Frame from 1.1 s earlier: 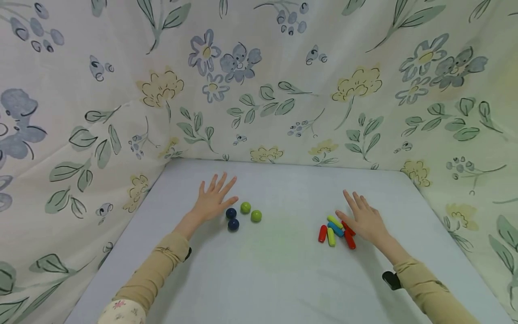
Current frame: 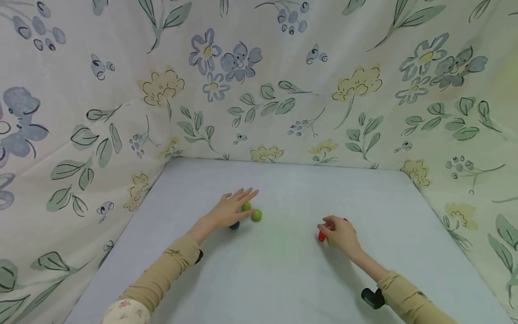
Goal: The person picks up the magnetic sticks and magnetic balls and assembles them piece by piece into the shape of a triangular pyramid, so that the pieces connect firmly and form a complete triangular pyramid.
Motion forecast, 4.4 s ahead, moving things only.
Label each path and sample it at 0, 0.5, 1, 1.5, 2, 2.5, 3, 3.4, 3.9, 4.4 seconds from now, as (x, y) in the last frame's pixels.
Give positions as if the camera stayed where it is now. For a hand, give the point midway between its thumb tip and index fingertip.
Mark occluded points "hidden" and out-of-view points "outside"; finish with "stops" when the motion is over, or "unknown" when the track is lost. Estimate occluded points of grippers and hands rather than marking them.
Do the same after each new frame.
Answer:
green magnetic ball: (257, 215) (257, 215) (256, 215) (257, 215) (257, 215) (259, 212) (269, 212) (275, 217) (277, 224) (279, 228)
left hand: (255, 202) (259, 209) (260, 215) (256, 216) (257, 216) (259, 214) (268, 213) (274, 219) (276, 226) (277, 229)

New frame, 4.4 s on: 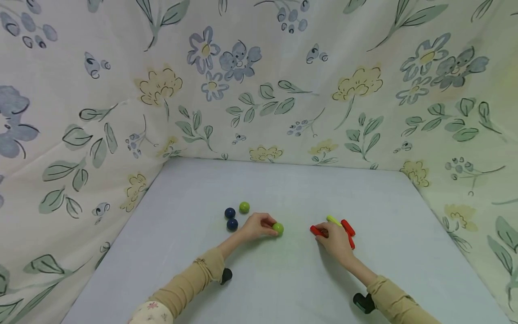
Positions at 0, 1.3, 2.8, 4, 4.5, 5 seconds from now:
red magnetic stick: (316, 231) (316, 231) (305, 231) (291, 231) stops
right hand: (316, 234) (316, 233) (305, 233) (290, 233) stops

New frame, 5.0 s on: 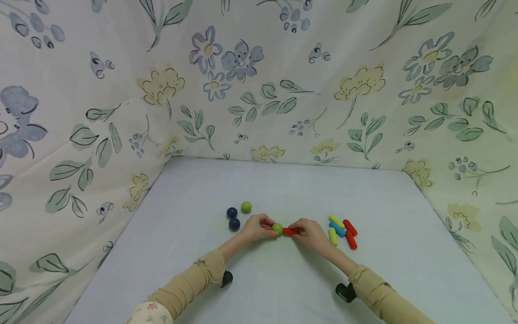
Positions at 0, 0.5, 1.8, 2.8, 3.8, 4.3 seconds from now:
green magnetic ball: (277, 229) (277, 231) (262, 237) (257, 242) stops
red magnetic stick: (289, 231) (289, 233) (272, 229) (265, 233) stops
left hand: (275, 232) (277, 230) (262, 239) (254, 243) stops
right hand: (290, 234) (290, 234) (287, 225) (266, 205) (248, 206) (247, 207)

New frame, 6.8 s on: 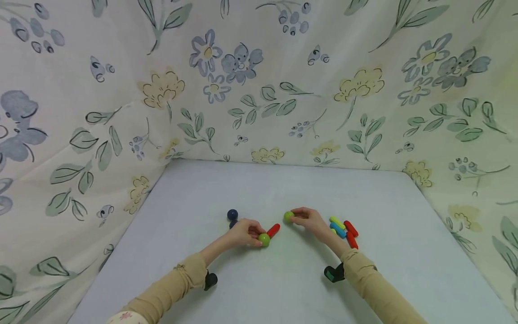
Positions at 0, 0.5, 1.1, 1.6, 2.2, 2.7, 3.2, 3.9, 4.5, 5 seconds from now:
right hand: (291, 216) (289, 217) (285, 219) (284, 219) (286, 218) (301, 212) (326, 210) (350, 217) (353, 226) (352, 228)

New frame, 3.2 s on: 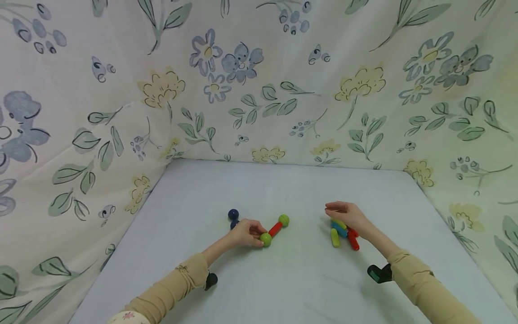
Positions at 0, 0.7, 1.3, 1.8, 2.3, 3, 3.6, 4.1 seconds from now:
red magnetic stick: (352, 228) (352, 228) (351, 227) (351, 226) (351, 226) (354, 222) (352, 220) (342, 220)
right hand: (327, 210) (351, 217) (354, 226) (353, 228) (354, 227) (356, 222) (354, 221) (343, 220)

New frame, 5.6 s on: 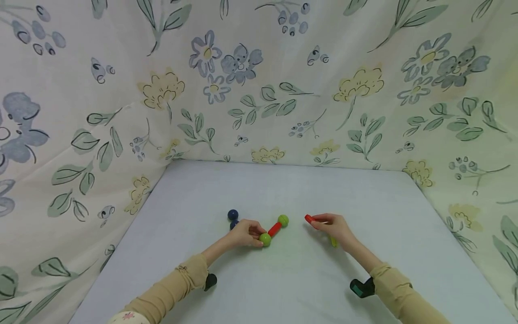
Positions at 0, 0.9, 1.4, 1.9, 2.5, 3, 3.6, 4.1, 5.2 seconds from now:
green magnetic ball: (265, 239) (265, 240) (265, 240) (265, 241) (265, 241) (270, 246) (283, 254) (283, 253) (289, 249)
green magnetic ball: (282, 221) (282, 221) (282, 221) (282, 221) (282, 221) (279, 222) (275, 226) (274, 226) (260, 244)
red magnetic stick: (274, 229) (274, 229) (274, 229) (274, 229) (274, 229) (275, 233) (279, 238) (278, 239) (275, 246)
red magnetic stick: (312, 221) (297, 227) (294, 228) (294, 229) (293, 229) (291, 227) (286, 227) (286, 228) (267, 232)
left hand: (263, 241) (264, 242) (264, 242) (263, 242) (264, 243) (268, 250) (278, 254) (274, 226) (262, 247)
right hand: (313, 222) (298, 228) (293, 230) (293, 231) (293, 231) (291, 229) (288, 228) (289, 227) (286, 248)

